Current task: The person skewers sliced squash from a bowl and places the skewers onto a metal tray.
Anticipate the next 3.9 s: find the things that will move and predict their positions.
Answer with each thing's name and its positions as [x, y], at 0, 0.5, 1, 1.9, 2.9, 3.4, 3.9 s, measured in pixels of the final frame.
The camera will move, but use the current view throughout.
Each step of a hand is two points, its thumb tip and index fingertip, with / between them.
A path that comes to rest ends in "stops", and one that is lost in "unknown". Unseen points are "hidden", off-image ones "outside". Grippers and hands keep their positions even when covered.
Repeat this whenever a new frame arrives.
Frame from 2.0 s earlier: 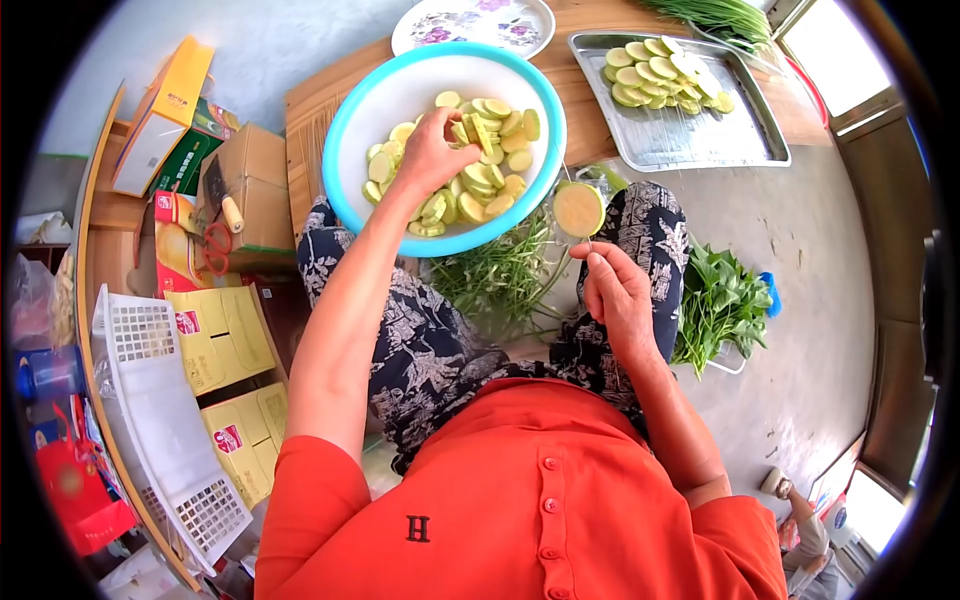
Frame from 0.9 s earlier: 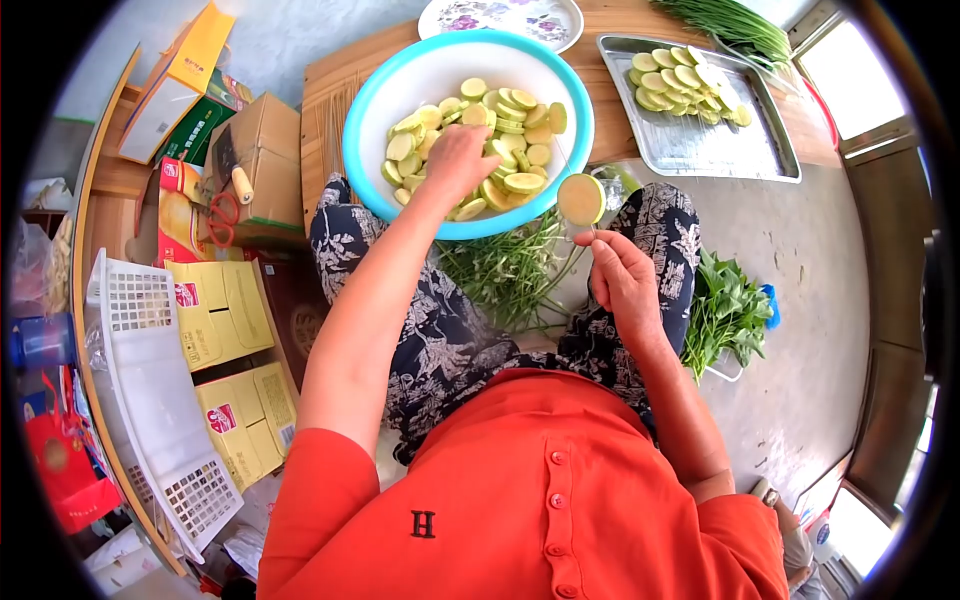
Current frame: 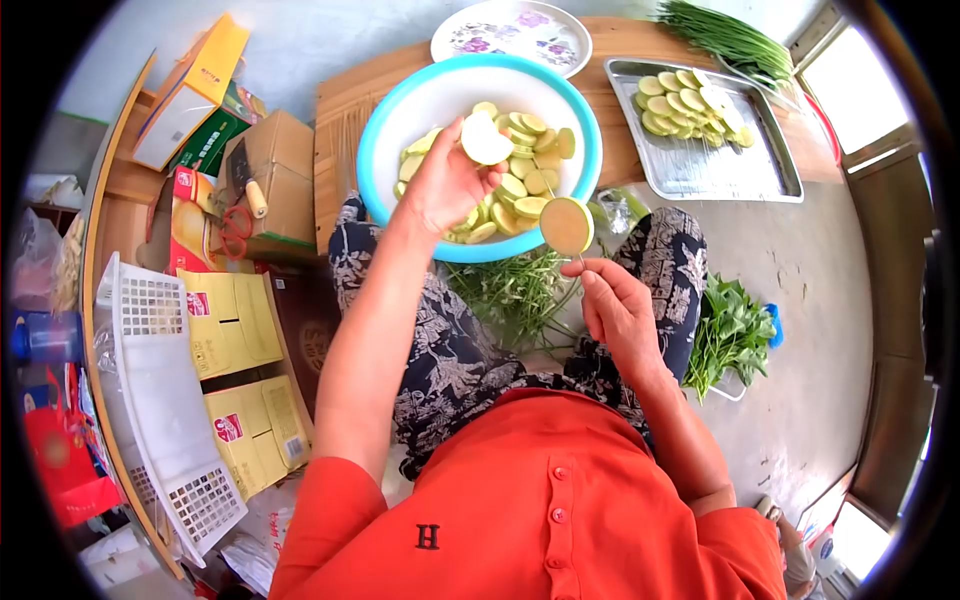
thin bamboo skewer: [583, 270] [550, 269] [541, 274] [520, 292] [510, 291] [509, 282] [510, 276]
round squash slice: [566, 225] [526, 222] [516, 233] [495, 252] [486, 246] [487, 237] [490, 234]
round squash slice: [485, 139] [457, 163] [454, 170] [450, 179] [455, 180] [467, 186] [472, 187]
left hand: [463, 121]/[504, 132] [427, 145]/[468, 146] [436, 147]/[459, 153] [406, 148]/[465, 160] [408, 152]/[469, 161] [421, 152]/[481, 164] [428, 151]/[489, 170]
right hand: [587, 275]/[567, 272] [552, 272]/[532, 272] [542, 279]/[525, 280] [522, 291]/[504, 297] [514, 284]/[489, 293] [513, 277]/[490, 284] [512, 273]/[491, 281]

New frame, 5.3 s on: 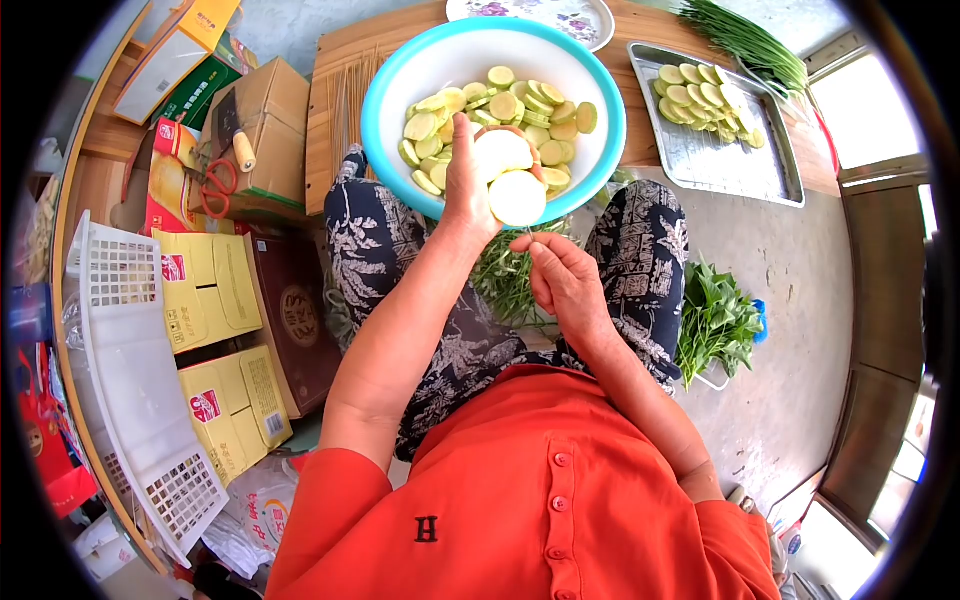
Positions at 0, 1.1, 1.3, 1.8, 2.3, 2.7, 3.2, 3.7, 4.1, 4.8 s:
thin bamboo skewer: [534, 246] [732, 130] [751, 125] [756, 145] hidden hidden hidden hidden hidden hidden
round squash slice: [518, 198] [717, 89] [747, 89] [747, 102] hidden hidden hidden hidden hidden hidden
round squash slice: [502, 154] [709, 68] [744, 74] [742, 88] hidden hidden hidden hidden hidden hidden
thin bamboo skewer: hidden hidden hidden hidden hidden hidden hidden [327, 149] [328, 123] [652, 190]
left hand: [451, 113]/[516, 136] [456, 115]/[502, 125] [454, 120]/[498, 130] [445, 117]/[484, 127] [300, 120]/[308, 120] [336, 172]/[335, 175] [347, 167]/[335, 173] [352, 167]/[344, 179] [331, 136]/[334, 136] [450, 122]/[447, 108]
right hand: [536, 246]/[516, 250] [734, 142]/[724, 141] [752, 128]/[743, 126] [763, 145]/[761, 141] [731, 162]/[720, 148] [666, 187]/[654, 178] [659, 187]/[646, 179] [659, 190]/[648, 182] [653, 184]/[640, 176] [647, 196]/[626, 191]

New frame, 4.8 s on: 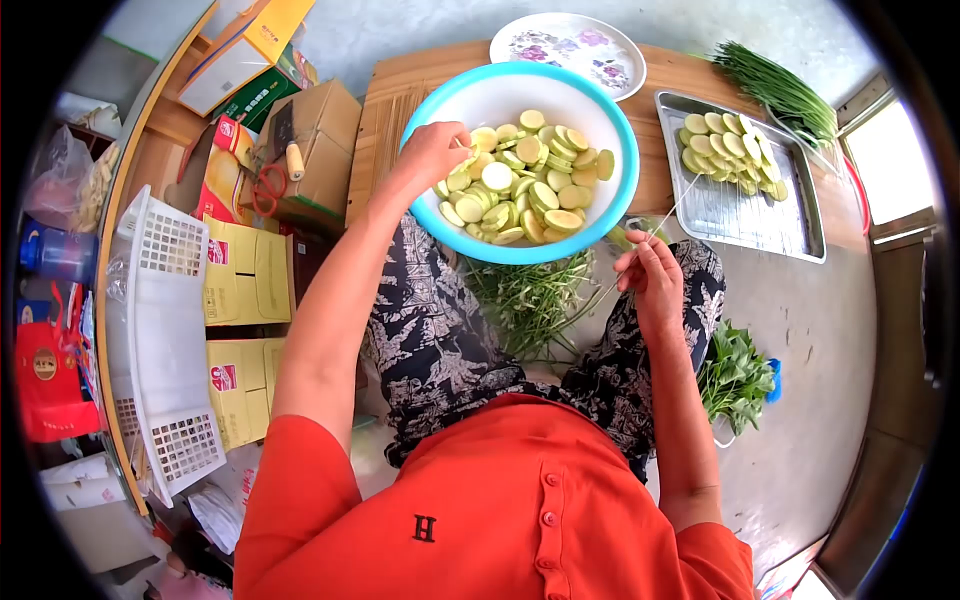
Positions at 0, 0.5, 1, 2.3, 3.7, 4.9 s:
thin bamboo skewer: [651, 237] [625, 238] [571, 291] [536, 279] [546, 259] [617, 288]
round squash slice: hidden hidden [495, 142] [485, 145] [534, 183] [614, 232]
left hand: [475, 162]/[474, 148] [496, 187]/[510, 156] [473, 137]/[497, 134] [456, 140]/[486, 134] [487, 157]/[529, 148] [556, 166]/[565, 173]
right hand: [645, 243]/[626, 237] [619, 249]/[604, 243] [570, 286]/[549, 276] [541, 283]/[518, 278] [545, 253]/[529, 243] [619, 297]/[598, 285]

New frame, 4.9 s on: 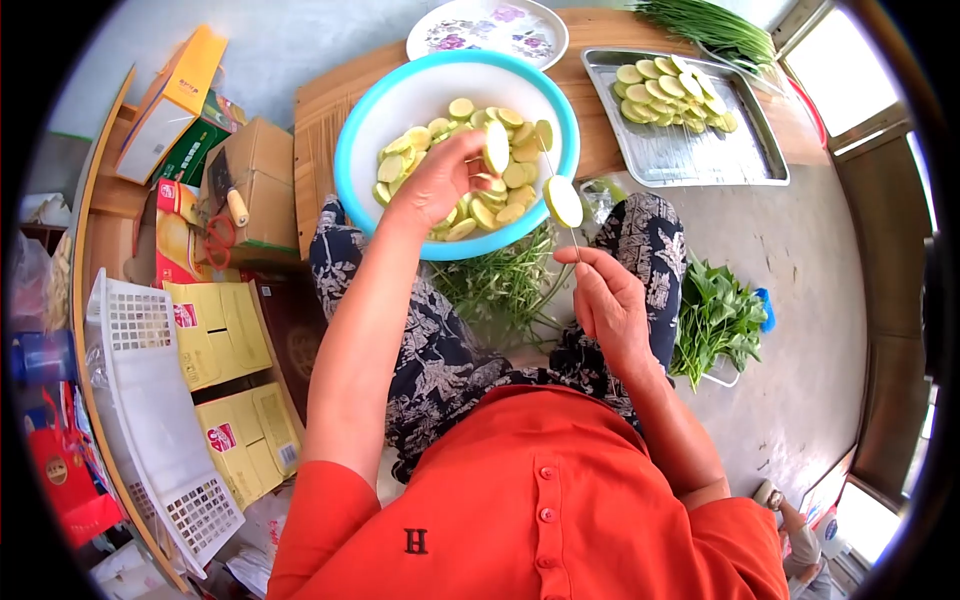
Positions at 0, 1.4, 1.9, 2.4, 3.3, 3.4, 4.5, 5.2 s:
thin bamboo skewer: [579, 258] [502, 278] [491, 264] [484, 263] [479, 254] [480, 254] [598, 221] [772, 143]
round squash slice: [562, 201] [469, 219] [460, 202] [457, 210] [460, 215] [461, 215] [561, 156] [757, 112]
round squash slice: [495, 147] [426, 142] [440, 151] [432, 164] [437, 170] [439, 170] [539, 114] [750, 95]
left hand: [489, 148]/[501, 153] [389, 144]/[434, 121] [401, 153]/[444, 127] [403, 156]/[446, 133] [410, 161]/[448, 143] [411, 161]/[449, 143] [423, 162]/[463, 156] [488, 191]/[501, 188]
right hand: [583, 266]/[559, 259] [506, 279]/[480, 282] [494, 265]/[469, 268] [484, 269]/[468, 266] [477, 256]/[464, 259] [477, 255]/[465, 256] [605, 235]/[599, 223] [774, 150]/[769, 146]

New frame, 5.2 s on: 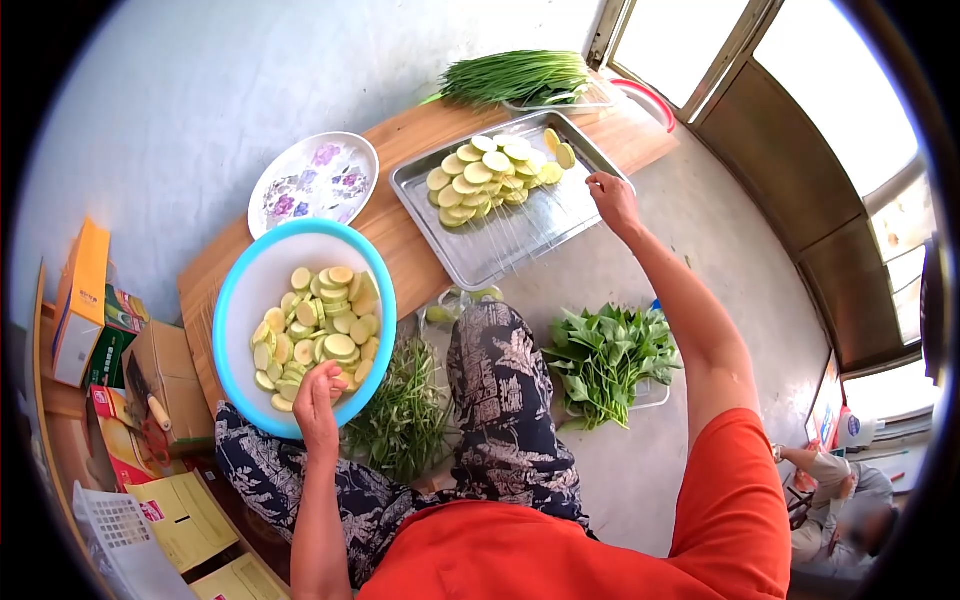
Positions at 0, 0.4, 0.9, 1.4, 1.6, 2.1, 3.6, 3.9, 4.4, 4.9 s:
thin bamboo skewer: hidden hidden hidden hidden hidden hidden hidden hidden [217, 393] [197, 384]
left hand: [319, 376]/[333, 364] [319, 375]/[335, 366] [321, 375]/[336, 367] [321, 375]/[336, 367] [321, 375]/[337, 368] [325, 374]/[338, 367] [225, 401]/[224, 402] [226, 405]/[225, 406] [227, 405]/[229, 408] [204, 395]/[206, 395]
right hand: [594, 183]/[589, 182] [582, 194]/[580, 190] [586, 182]/[582, 179] [589, 189]/[586, 189] [597, 195]/[593, 195] [596, 193]/[592, 186] [455, 342]/[439, 330] [448, 345]/[431, 333] [445, 348]/[432, 340] [443, 351]/[431, 344]

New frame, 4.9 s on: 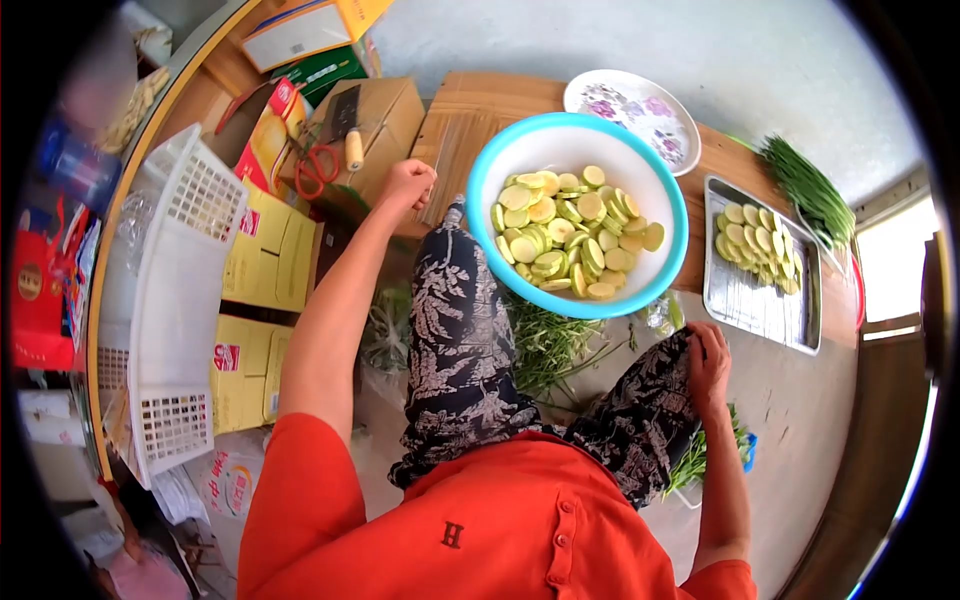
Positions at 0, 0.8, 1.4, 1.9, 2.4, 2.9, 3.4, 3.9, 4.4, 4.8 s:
thin bamboo skewer: [437, 162] [697, 349] [685, 338] [679, 336] [672, 339] [671, 336] [668, 336] [621, 354] stops
left hand: [435, 177]/[435, 179] [568, 244]/[561, 240] [554, 246]/[539, 223] [551, 251]/[543, 223] [549, 250]/[545, 226] [553, 255]/[542, 233] [573, 205]/[566, 200] [553, 195]/[565, 179] [559, 206]/[560, 175] [562, 210]/[561, 175]
right hand: [698, 339]/[695, 327] [699, 346]/[686, 337] [672, 345]/[659, 339] [668, 345]/[654, 340] [665, 346]/[651, 341] [661, 345]/[647, 340] [658, 344]/[643, 339] [619, 350]/[598, 331] stops

